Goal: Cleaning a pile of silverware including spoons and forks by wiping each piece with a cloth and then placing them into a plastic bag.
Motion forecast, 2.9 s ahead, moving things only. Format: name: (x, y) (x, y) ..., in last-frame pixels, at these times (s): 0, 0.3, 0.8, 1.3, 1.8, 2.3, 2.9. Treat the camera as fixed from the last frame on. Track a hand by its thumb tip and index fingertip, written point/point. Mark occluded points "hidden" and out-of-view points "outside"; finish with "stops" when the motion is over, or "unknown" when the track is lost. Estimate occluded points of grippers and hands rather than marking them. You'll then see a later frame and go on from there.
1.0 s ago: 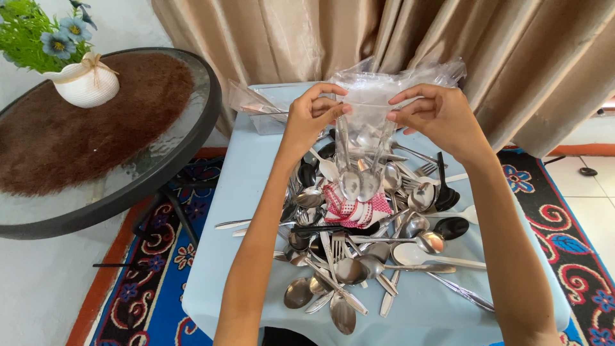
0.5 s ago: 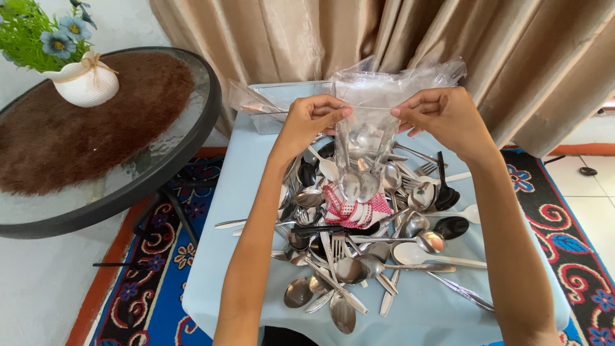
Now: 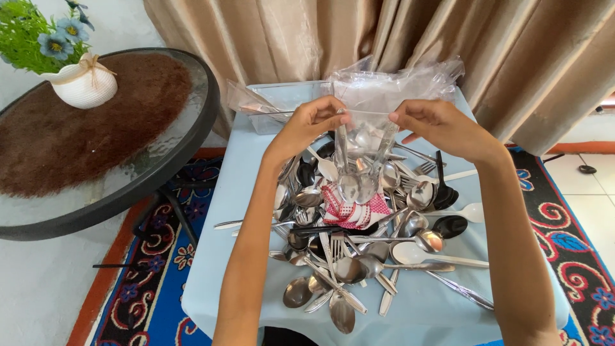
clear plastic bag with spoons: (363, 156) (363, 155) (363, 157) (362, 156) (245, 65) (264, 73) (276, 98)
left hand: (353, 119)/(354, 115) (350, 140)/(352, 115) (349, 163)/(348, 112) (349, 164)/(354, 149) (250, 79)/(242, 83) (265, 82)/(258, 83) (280, 98)/(266, 102)
right hand: (394, 117)/(392, 132) (391, 119)/(390, 139) (387, 139)/(381, 142) (390, 156)/(381, 147) (395, 161)/(390, 151) (398, 162)/(387, 150) (401, 161)/(391, 151)

